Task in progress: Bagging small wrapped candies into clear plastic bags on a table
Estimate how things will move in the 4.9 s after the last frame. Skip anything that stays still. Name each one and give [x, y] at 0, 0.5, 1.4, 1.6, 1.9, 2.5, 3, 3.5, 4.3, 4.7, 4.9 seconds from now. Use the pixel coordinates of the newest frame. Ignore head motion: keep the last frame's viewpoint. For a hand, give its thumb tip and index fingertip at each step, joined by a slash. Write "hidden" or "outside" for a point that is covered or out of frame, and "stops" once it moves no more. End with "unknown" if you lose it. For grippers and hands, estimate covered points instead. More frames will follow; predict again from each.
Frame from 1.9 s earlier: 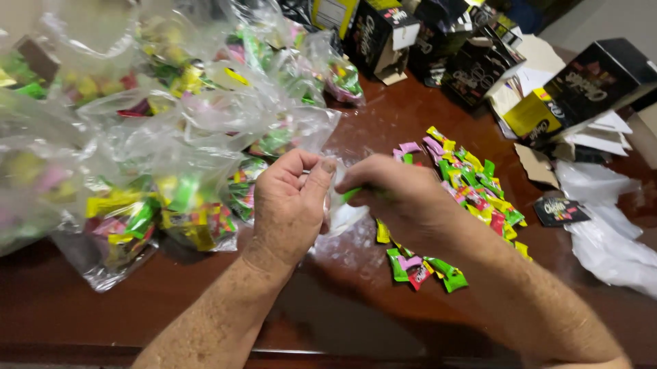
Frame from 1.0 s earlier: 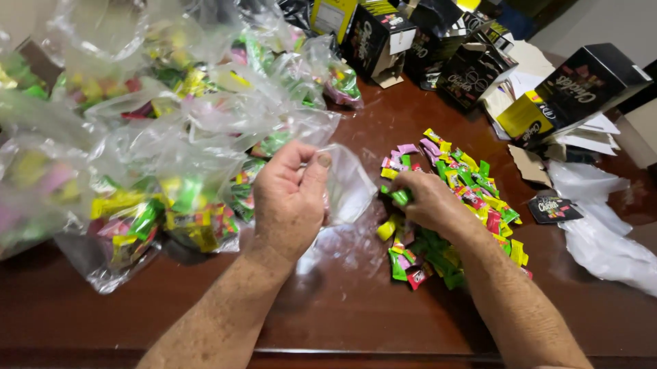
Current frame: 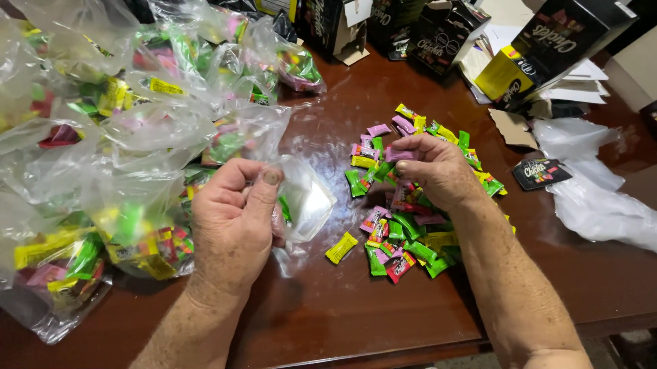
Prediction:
clear plastic bag of candies: [300, 200] [303, 198] [307, 200] [281, 200] [286, 209] [285, 199] [299, 200] [288, 208] [269, 177] [281, 180] [263, 168]
pink and green wrapped candies: [398, 157] [395, 156] [327, 186] [278, 187] hidden hidden hidden hidden hidden hidden hidden
pink wrapped candy: hidden hidden hidden hidden hidden [367, 144] [388, 150] hidden hidden hidden hidden
left hand: [275, 172]/[284, 181] [280, 173]/[285, 178] [283, 173]/[290, 180] [254, 160]/[271, 170] [257, 164]/[273, 173] [272, 169]/[276, 182] [284, 174]/[293, 185] [275, 167]/[290, 172] [263, 169]/[281, 164] [232, 161]/[254, 169] [226, 158]/[227, 160]
right hand: [394, 165]/[393, 142] [396, 162]/[396, 139] [336, 189]/[327, 172] [289, 188]/[270, 185] [298, 186]/[294, 188] [368, 155]/[371, 143] [390, 159]/[384, 144] [296, 193]/[284, 182] [285, 196]/[260, 164] [336, 172]/[303, 173] [316, 145]/[286, 148]

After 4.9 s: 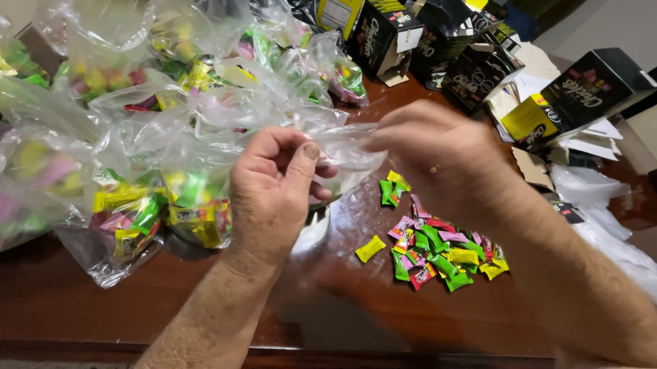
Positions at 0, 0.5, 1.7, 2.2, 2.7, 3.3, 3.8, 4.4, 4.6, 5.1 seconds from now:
clear plastic bag of candies: [344, 159] [356, 172] [360, 180] [364, 180] [366, 180] [365, 183] [355, 192] [354, 182] [358, 181] [361, 176]
small yellow wrapped candy: hidden hidden hidden hidden [439, 152] [451, 159] stops
red wrapped candy: hidden hidden hidden hidden [387, 212] [377, 221] [343, 166] hidden hidden hidden
left hand: [313, 145]/[312, 148] [327, 152]/[324, 160] [340, 162]/[343, 171] [344, 163]/[347, 170] [345, 165]/[347, 173] [346, 164]/[348, 173] [342, 162]/[347, 164] [338, 159]/[344, 161] [341, 161]/[346, 166] [344, 161]/[347, 166]
right hand: [396, 147]/[371, 145] [395, 198]/[376, 177] [415, 169]/[434, 135] [416, 158]/[417, 157] [464, 157]/[454, 146] [381, 224]/[382, 224] [369, 168]/[356, 162] [388, 132]/[377, 122] [425, 122]/[427, 111] [407, 165]/[397, 163]

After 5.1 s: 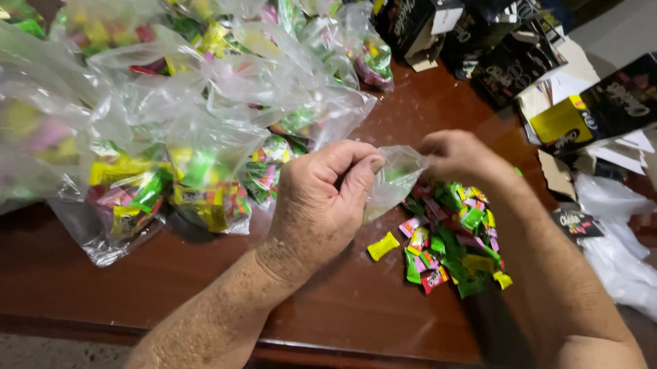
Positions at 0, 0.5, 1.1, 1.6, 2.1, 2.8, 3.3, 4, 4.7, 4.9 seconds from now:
clear plastic bag of candies: [393, 179] [397, 187] [391, 186] [378, 199] [376, 188] [392, 189] [394, 188] [394, 191] [381, 211] [379, 191]
handful of mixed wrapped candies: hidden hidden hidden hidden hidden [490, 147] [445, 174] [453, 153] [393, 175] [412, 152]
left hand: [375, 161]/[378, 166] [384, 165]/[387, 169] [378, 162]/[382, 165] [370, 154]/[377, 155] [361, 150]/[369, 151] [372, 154]/[385, 160] [372, 155]/[385, 162] [372, 157]/[386, 163] [379, 158]/[389, 165] [368, 155]/[381, 156]
right hand: [429, 163]/[418, 160] [405, 173]/[406, 176] [388, 152]/[389, 147] [389, 179]/[380, 162] [414, 153]/[417, 141] [493, 141]/[482, 132] [434, 184]/[437, 181] [458, 167]/[448, 163] [384, 188]/[388, 196] [385, 168]/[385, 180]

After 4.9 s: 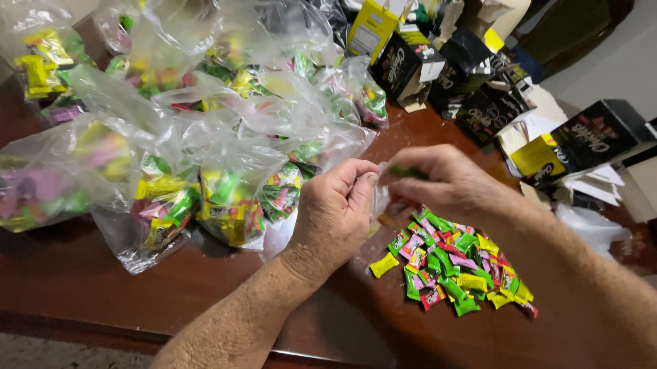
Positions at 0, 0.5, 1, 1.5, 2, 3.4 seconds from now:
clear plastic bag of candies: [378, 205] [361, 210] [370, 222] [363, 228] [367, 221] [356, 207]
handful of mixed wrapped candies: [404, 174] [396, 160] [395, 248] [402, 231] [411, 208] hidden
left hand: [369, 175]/[379, 176] [348, 184]/[353, 164] [372, 207]/[378, 195] [372, 193]/[388, 169] [364, 204]/[392, 200] [364, 178]/[374, 165]
right hand: [382, 188]/[383, 198] [385, 182]/[377, 182] [403, 253]/[397, 244] [372, 212]/[379, 211] [405, 226]/[381, 214] [379, 211]/[379, 163]

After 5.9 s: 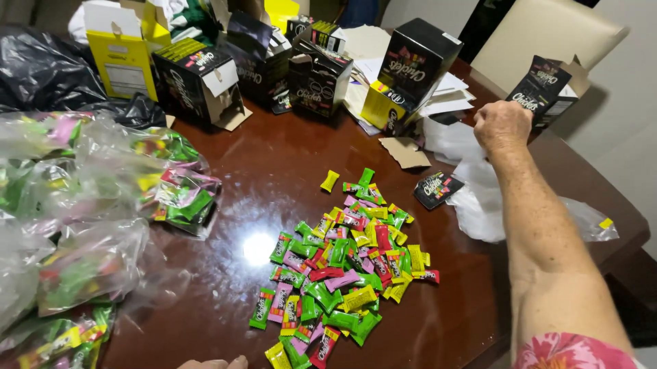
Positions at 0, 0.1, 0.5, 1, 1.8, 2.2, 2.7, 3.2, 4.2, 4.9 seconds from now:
small flat clear plastic bag: [450, 138] [450, 138] [454, 136] [466, 120] [237, 264] [188, 251] [191, 191] [232, 146] stops
empty clear plastic bag: hidden hidden [460, 141] [468, 126] [263, 296] [311, 185] [345, 171] [332, 184] [249, 247] [238, 275]
right hand: [480, 118]/[477, 119] [479, 111]/[479, 111] [482, 118]/[483, 120] [480, 98]/[491, 100] [266, 291]/[260, 283] [336, 189]/[328, 182] [364, 161]/[364, 153] [344, 179]/[339, 183] [293, 231]/[287, 243] [266, 275]/[267, 281]

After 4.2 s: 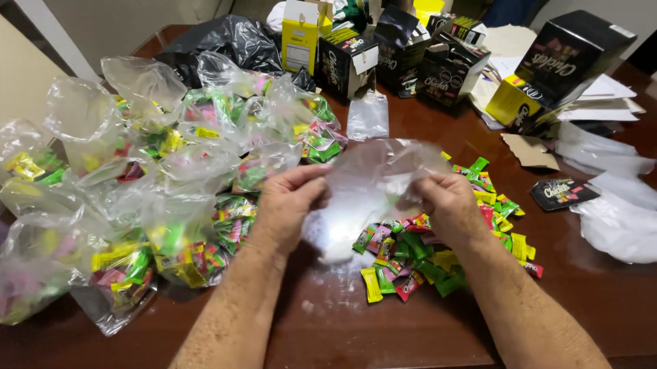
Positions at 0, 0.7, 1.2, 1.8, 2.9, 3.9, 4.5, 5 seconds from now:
empty clear plastic bag: [375, 182] [366, 197] [326, 209] [338, 221] [311, 216] [308, 216] [312, 210] [333, 241]
pink and green wrapped candies: hidden hidden hidden hidden [439, 166] [427, 191] [440, 169] [341, 232]
left hand: [328, 184]/[330, 171] [375, 213]/[363, 199] [380, 230]/[370, 233] [336, 213]/[324, 220] [335, 214]/[333, 219] [335, 217]/[333, 220] [335, 209]/[329, 219] [330, 195]/[340, 201]
right hand: [411, 181]/[404, 189] [382, 208]/[382, 212] [374, 227]/[376, 227] [429, 192]/[446, 160] [431, 175]/[428, 168] [420, 192]/[413, 180] [439, 169]/[442, 161] [352, 232]/[342, 221]

